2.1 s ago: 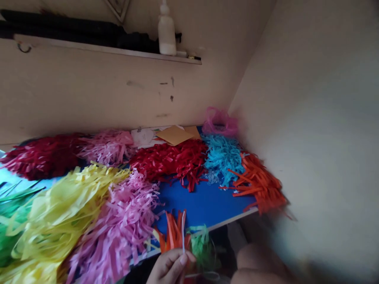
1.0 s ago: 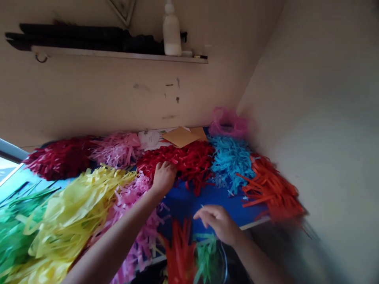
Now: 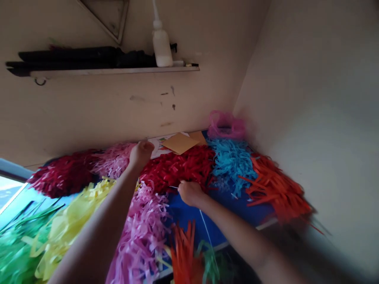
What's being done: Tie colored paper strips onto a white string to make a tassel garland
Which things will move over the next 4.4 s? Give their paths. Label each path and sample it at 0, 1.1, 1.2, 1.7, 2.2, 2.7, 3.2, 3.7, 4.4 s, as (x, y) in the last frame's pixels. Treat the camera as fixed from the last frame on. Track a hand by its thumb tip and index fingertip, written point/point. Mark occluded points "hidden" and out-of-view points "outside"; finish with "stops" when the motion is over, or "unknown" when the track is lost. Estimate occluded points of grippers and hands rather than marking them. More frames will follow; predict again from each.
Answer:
white string garland with orange and green tassels: (192, 257) (191, 253) (191, 253) (193, 271) (216, 283) (204, 279) (206, 280) (205, 279) (203, 278)
red fringed tissue paper piece: (163, 162) (137, 136) (134, 133) (184, 207) (209, 221) (198, 224) (197, 224) (197, 222) (195, 219)
right hand: (180, 193)/(181, 189) (178, 197)/(179, 191) (178, 196)/(179, 191) (192, 206)/(194, 220) (236, 235)/(230, 221) (214, 235)/(209, 234) (214, 228)/(211, 231) (212, 223)/(211, 224) (206, 210)/(209, 213)

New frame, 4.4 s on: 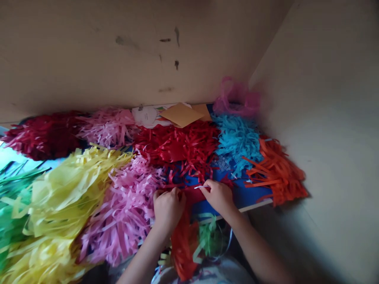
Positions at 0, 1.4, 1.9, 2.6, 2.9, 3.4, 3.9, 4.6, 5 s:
white string garland with orange and green tassels: (194, 243) (197, 242) (194, 238) (192, 251) (190, 250) (189, 249) stops
left hand: (181, 192)/(179, 196) (185, 194)/(187, 195) (183, 188)/(180, 194) (176, 252)/(185, 244) (189, 197)/(194, 196) (189, 193)/(191, 191) (184, 192)/(185, 194) (184, 190)/(187, 192) (189, 191)/(192, 192)

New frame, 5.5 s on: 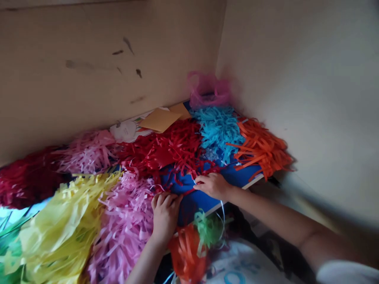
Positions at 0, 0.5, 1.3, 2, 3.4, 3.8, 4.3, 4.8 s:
white string garland with orange and green tassels: (195, 245) (195, 244) (198, 248) (197, 262) (193, 266) (193, 269) stops
red fringed tissue paper piece: (187, 192) (189, 194) (187, 198) (198, 222) (193, 230) (191, 232) stops
left hand: (178, 201)/(184, 196) (181, 196)/(181, 198) (182, 201)/(189, 197) (191, 214)/(197, 214) (187, 213)/(190, 214) (187, 218)/(191, 218) (193, 218)/(193, 218) (189, 221)/(189, 221)
right hand: (196, 187)/(195, 189) (199, 187)/(200, 189) (192, 198)/(191, 197) (198, 223)/(203, 214) (194, 207)/(194, 210) (195, 209)/(194, 213) (196, 213)/(196, 216) (195, 216)/(193, 215)

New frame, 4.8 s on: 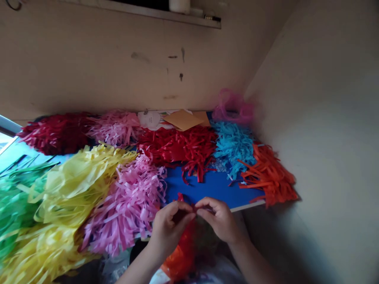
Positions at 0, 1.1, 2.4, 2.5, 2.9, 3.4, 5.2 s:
white string garland with orange and green tassels: (184, 256) (185, 259) (179, 260) (180, 259) (177, 263) (176, 267) (176, 235)
red fringed tissue paper piece: (189, 222) (190, 216) (183, 228) (182, 227) (185, 227) (185, 230) (179, 222)
left hand: (192, 213)/(191, 213) (192, 218)/(197, 220) (187, 212)/(183, 213) (183, 210)/(181, 208) (184, 212)/(180, 209) (187, 214)/(183, 211) (204, 246)/(202, 247)
right hand: (197, 211)/(195, 210) (199, 214)/(199, 217) (194, 211)/(193, 217) (197, 205)/(197, 212) (195, 205)/(194, 211) (193, 207)/(192, 214) (214, 227)/(211, 222)

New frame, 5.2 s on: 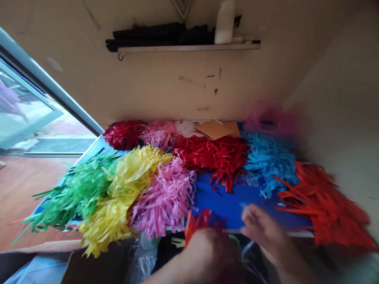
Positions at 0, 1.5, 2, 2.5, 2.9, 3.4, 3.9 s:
white string garland with orange and green tassels: (204, 233) (200, 244) (206, 255) (205, 250) (204, 252) (199, 255) (204, 256)
red fringed tissue paper piece: (206, 222) (213, 242) (219, 252) (217, 250) (216, 251) (212, 254) (216, 256)
pink fringed tissue paper piece: (169, 193) (206, 194) (219, 216) (212, 215) (210, 219) (207, 225) (209, 223)
left hand: (231, 254)/(228, 255) (202, 186)/(201, 185) (214, 208)/(218, 211) (209, 208)/(208, 206) (211, 207)/(209, 202) (210, 213)/(209, 215) (209, 207)/(206, 208)
right hand: (246, 235)/(242, 230) (207, 191)/(209, 200) (216, 206)/(215, 204) (233, 194)/(219, 195) (211, 204)/(209, 207) (211, 211)/(211, 215) (218, 203)/(214, 210)

